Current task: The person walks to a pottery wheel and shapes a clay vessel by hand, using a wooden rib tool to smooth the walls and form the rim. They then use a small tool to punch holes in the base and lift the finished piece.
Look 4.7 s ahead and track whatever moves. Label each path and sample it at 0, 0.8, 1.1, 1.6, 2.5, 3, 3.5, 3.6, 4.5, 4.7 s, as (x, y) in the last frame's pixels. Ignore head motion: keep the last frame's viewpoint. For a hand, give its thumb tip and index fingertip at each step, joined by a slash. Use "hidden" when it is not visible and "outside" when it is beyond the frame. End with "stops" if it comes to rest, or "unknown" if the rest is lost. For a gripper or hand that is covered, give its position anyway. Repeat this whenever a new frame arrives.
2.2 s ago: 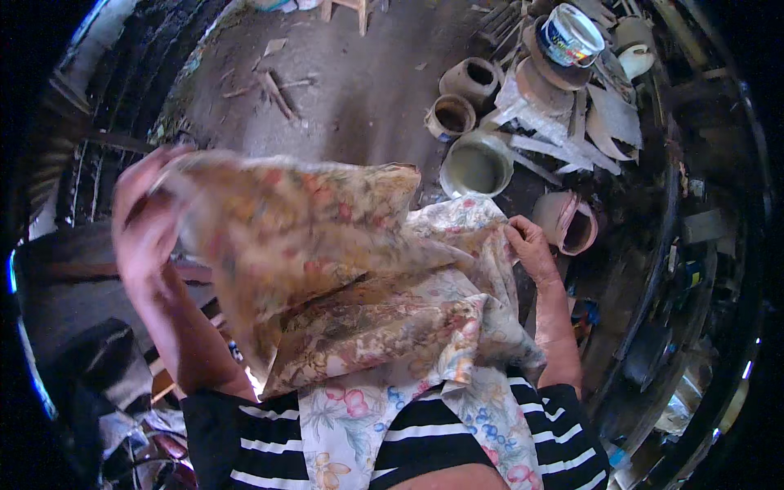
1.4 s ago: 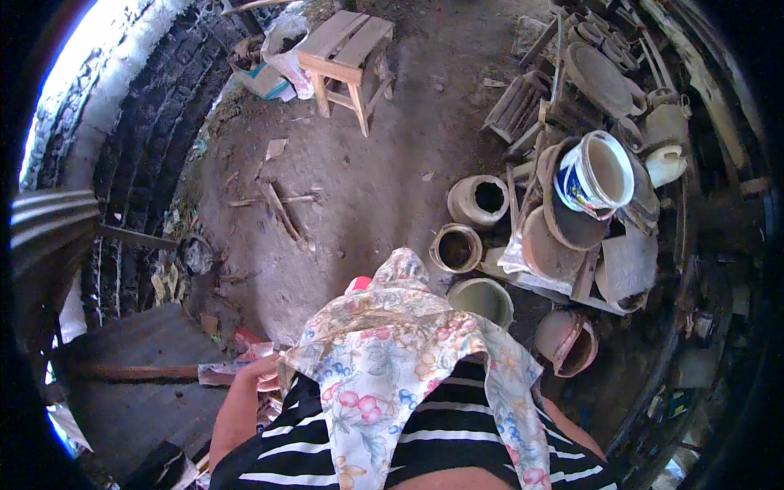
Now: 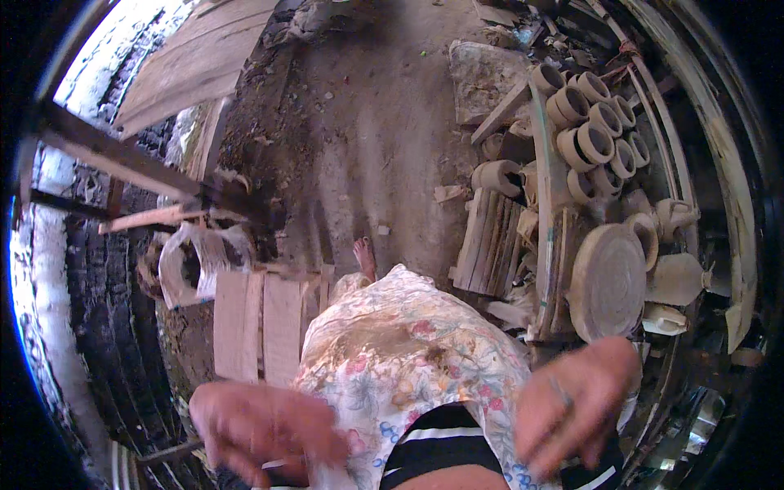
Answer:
left hand: (301, 427)/(314, 406) outside outside (332, 43)/(327, 50) (351, 9)/(351, 13) outside outside outside outside outside
right hand: (581, 464)/(547, 464) outside outside (474, 34)/(477, 44) (466, 8)/(468, 12) outside outside outside outside outside

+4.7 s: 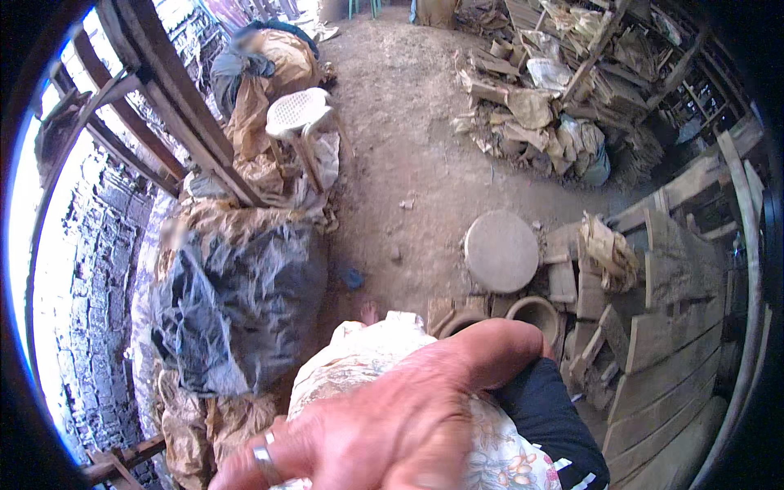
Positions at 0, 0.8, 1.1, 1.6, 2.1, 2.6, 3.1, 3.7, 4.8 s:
left hand: (288, 396)/(290, 396) (308, 181)/(308, 184) (330, 181)/(325, 186) (329, 110)/(327, 114) (346, 42)/(344, 46) (343, 49)/(341, 52) (348, 10)/(346, 13) (355, 10)/(353, 13) outside
right hand: outside (483, 231)/(481, 239) (473, 137)/(474, 142) (436, 66)/(438, 72) (451, 78)/(449, 81) (423, 16)/(423, 20) (437, 22)/(438, 26) outside outside

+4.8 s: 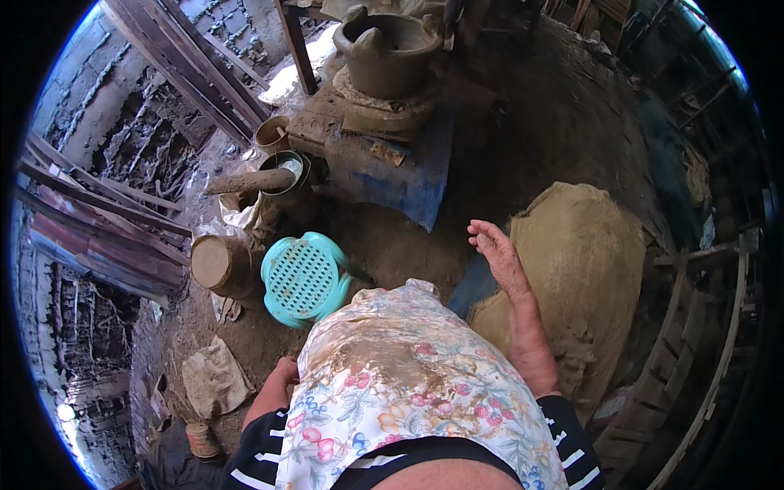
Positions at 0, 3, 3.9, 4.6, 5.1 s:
wooden paddle: (250, 183) (268, 187) (259, 118) (287, 81) (302, 68)
wet clay vessel with three rim lugs: (387, 54) hidden (329, 57) (349, 54) (343, 56)
round clay-covered pottery wheel: (382, 108) (382, 108) (350, 103) stops
left hand: (308, 364)/(304, 365) (261, 210)/(262, 187) (257, 137)/(275, 127) (301, 81)/(302, 73) (325, 74)/(319, 62)

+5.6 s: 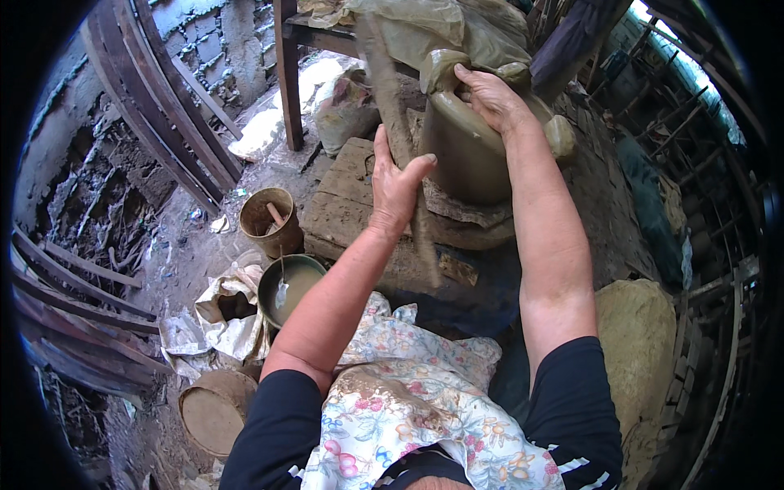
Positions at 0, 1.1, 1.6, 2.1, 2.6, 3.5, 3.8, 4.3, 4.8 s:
wooden paddle: (397, 141) (377, 79) (397, 53) (405, 47) (409, 43) (409, 8) (409, 25) (433, 18) (407, 5)
left hand: (436, 165)/(398, 131) (362, 148)/(363, 92) (316, 84)/(352, 40) (309, 60)/(361, 30) (312, 70)/(365, 37) (307, 14)/outside outside outside outside
right hand: (454, 64)/(445, 73) (481, 54)/(449, 74) (512, 55)/(449, 72) (517, 57)/(450, 70) (518, 58)/(450, 71) (518, 62)/(452, 70) (521, 64)/(459, 69) (514, 64)/(456, 66) (514, 61)/(468, 69)

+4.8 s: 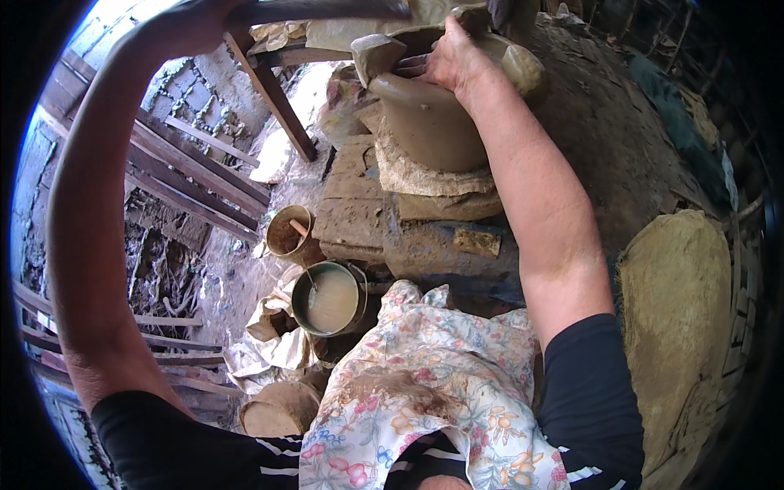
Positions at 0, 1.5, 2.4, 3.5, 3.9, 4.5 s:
wooden paddle: (306, 10) (278, 301) (393, 127) (380, 135) (387, 123) (396, 130)
wet clay vessel with three rim lugs: (441, 98) (445, 90) (462, 96) stops
left hand: (196, 37)/(245, 10) (283, 341)/(279, 315) (417, 154)/(388, 126) (405, 155)/(380, 128) (409, 145)/(380, 117) (411, 152)/(388, 124)
right hand: (449, 10)/(412, 37) (452, 36)/(472, 47) (407, 29)/(406, 37) (408, 31)/(421, 42) stops

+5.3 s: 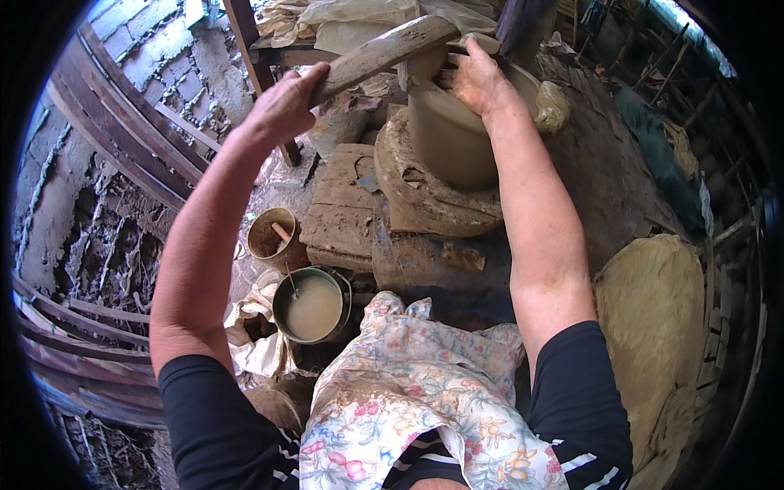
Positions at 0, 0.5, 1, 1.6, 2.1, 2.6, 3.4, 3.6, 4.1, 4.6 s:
wooden paddle: (368, 59) (387, 48) (384, 42) (389, 48) (384, 46) (380, 28) (419, 20) (372, 15) (238, 294) (264, 334)
round clay-covered pottery wheel: (436, 200) (436, 200) (436, 200) (436, 200) (436, 200) (436, 200) (436, 200) (436, 200) (460, 202) (456, 205)
left hand: (303, 105)/(325, 61) (304, 78)/(340, 41) (306, 74)/(342, 33) (308, 77)/(344, 38) (295, 69)/(333, 37) (295, 11)/outside (323, 2)/outside (280, 8)/outside (209, 306)/(222, 296) (254, 347)/(255, 332)
right hand: (466, 35)/(428, 52) (473, 32)/(428, 53) (475, 33)/(425, 49) (478, 31)/(420, 42) (484, 35)/(431, 47) (488, 41)/(439, 52) (497, 39)/(439, 43) (480, 35)/(430, 49) (541, 78)/(541, 73) (536, 84)/(541, 86)

